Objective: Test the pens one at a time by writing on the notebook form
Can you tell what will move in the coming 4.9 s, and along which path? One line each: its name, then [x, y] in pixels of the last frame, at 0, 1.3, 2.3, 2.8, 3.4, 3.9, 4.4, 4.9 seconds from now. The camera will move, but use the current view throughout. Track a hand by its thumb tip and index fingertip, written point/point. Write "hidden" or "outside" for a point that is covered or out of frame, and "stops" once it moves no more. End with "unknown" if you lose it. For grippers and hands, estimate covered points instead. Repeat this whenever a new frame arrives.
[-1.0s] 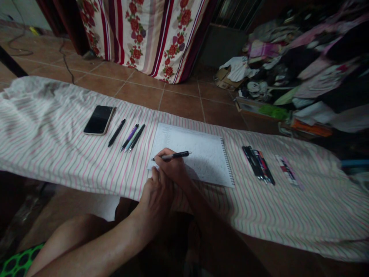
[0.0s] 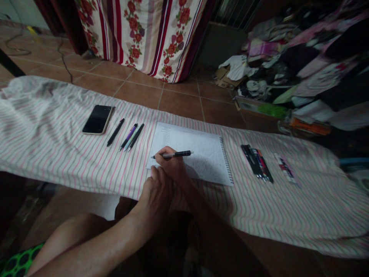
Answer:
black and silver pen: [172, 155] [233, 154] [273, 162] [274, 165] [271, 167] [272, 165] [267, 168] [267, 167]
left hand: [164, 191]/[170, 174] [189, 179]/[189, 180] [201, 176]/[198, 179] stops
right hand: [157, 156]/[159, 158] [218, 150]/[213, 151] [261, 169]/[261, 170] [270, 174]/[272, 174] [266, 171]/[268, 170] [273, 171]/[273, 171] [271, 172]/[269, 169] [270, 174]/[266, 168]

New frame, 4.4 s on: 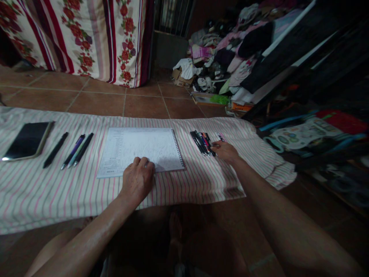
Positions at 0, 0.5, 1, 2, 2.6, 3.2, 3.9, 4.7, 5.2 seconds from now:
black and silver pen: [210, 145] [210, 144] [209, 144] [206, 138] [209, 145] stops
right hand: [212, 147]/[212, 146] [212, 149]/[210, 145] [211, 147]/[210, 145] [198, 148]/[198, 145] [186, 155]/[180, 150] [191, 147]/[192, 140] [191, 147]/[194, 139] [193, 146]/[196, 138] [191, 144]/[196, 138]

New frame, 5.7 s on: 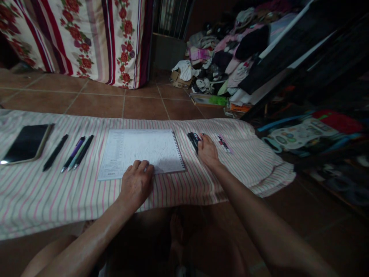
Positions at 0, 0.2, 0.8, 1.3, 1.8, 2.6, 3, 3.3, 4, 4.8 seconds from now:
all-black pen: [55, 153] [55, 153] [55, 153] [55, 153] [55, 153] [55, 153] [55, 153] [55, 153] [57, 150] [112, 140]
left hand: [150, 174]/[152, 172] [149, 175]/[152, 173] [149, 174]/[152, 173] [149, 174]/[152, 172] [148, 175]/[151, 174] [67, 153]/[71, 153] [49, 157]/[49, 158] [37, 159]/[40, 160] [56, 157]/[52, 160] [121, 147]/[121, 147]
right hand: [200, 143]/[200, 136] [211, 145]/[210, 138] [207, 149]/[203, 141] [209, 148]/[206, 139] [189, 138]/[184, 133] [148, 156]/[141, 152] [145, 151]/[139, 148] [146, 151]/[141, 148] [144, 150]/[139, 146] [148, 150]/[141, 146]

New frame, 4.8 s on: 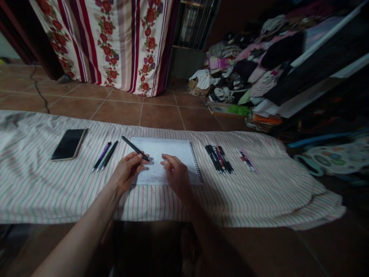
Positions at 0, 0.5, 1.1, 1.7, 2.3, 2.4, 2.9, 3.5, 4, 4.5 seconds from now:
all-black pen: [136, 149] [157, 157] [150, 154] [149, 157] [148, 159] [148, 159] [146, 159] [147, 158] [146, 158] [155, 160]
left hand: [144, 156]/[144, 156] [161, 166]/[162, 164] [159, 162]/[157, 159] [161, 163]/[159, 158] [158, 159]/[158, 159] [157, 160]/[158, 158] [157, 160]/[158, 157] [155, 160]/[155, 158] [156, 161]/[154, 156] [159, 167]/[160, 156]
right hand: [168, 161]/[161, 156] [172, 160]/[165, 155] [170, 160]/[165, 155] [163, 163]/[162, 160] [163, 165]/[162, 157] [162, 164]/[163, 155] [163, 161]/[162, 159] [162, 163]/[161, 160] [163, 160]/[163, 158] [175, 155]/[173, 154]

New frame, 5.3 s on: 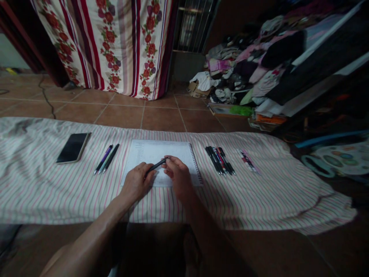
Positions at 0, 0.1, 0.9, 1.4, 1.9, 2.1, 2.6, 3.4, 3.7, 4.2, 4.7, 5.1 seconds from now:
all-black pen: [154, 167] [153, 166] [158, 164] [159, 164] [157, 163] [158, 165] [160, 165] [161, 164] [162, 164] [161, 167] [160, 167] [162, 165]
left hand: [153, 171]/[155, 168] [152, 169]/[154, 166] [155, 169]/[159, 162] [155, 171]/[160, 165] [154, 169]/[157, 163] [156, 169]/[158, 162] [157, 170]/[159, 166] [160, 168]/[161, 165] [159, 169]/[161, 166] [159, 171]/[161, 171] [161, 171]/[162, 167] [158, 169]/[160, 165]
right hand: [166, 159]/[165, 157] [166, 159]/[164, 157] [169, 157]/[169, 159] [170, 158]/[169, 159] [169, 159]/[166, 157] [168, 159]/[167, 158] [172, 158]/[170, 155] [169, 157]/[168, 158] [170, 158]/[168, 159] [170, 160]/[167, 160] [170, 159]/[167, 158] [178, 156]/[175, 154]

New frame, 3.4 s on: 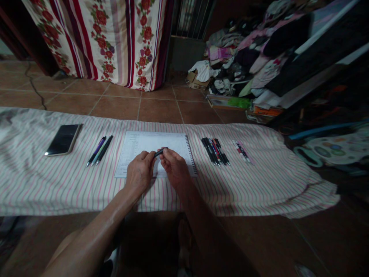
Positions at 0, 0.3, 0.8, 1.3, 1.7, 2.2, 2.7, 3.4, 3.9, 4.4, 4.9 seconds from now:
left hand: [154, 159]/[156, 156] [153, 160]/[155, 157] [154, 162]/[155, 163] [155, 162]/[156, 159] [152, 161]/[155, 157] [154, 162]/[155, 158] [153, 159]/[155, 156] [155, 160]/[154, 159] [154, 160]/[155, 162] [155, 161]/[154, 169] [157, 161]/[154, 150]
right hand: [163, 148]/[162, 149] [164, 149]/[163, 150] [164, 151]/[162, 151] [164, 150]/[162, 149] [172, 147]/[170, 145] [166, 148]/[166, 147] [164, 150]/[163, 149] [162, 150]/[162, 151] [163, 152]/[162, 152] [160, 153]/[158, 153] [167, 150]/[167, 147]

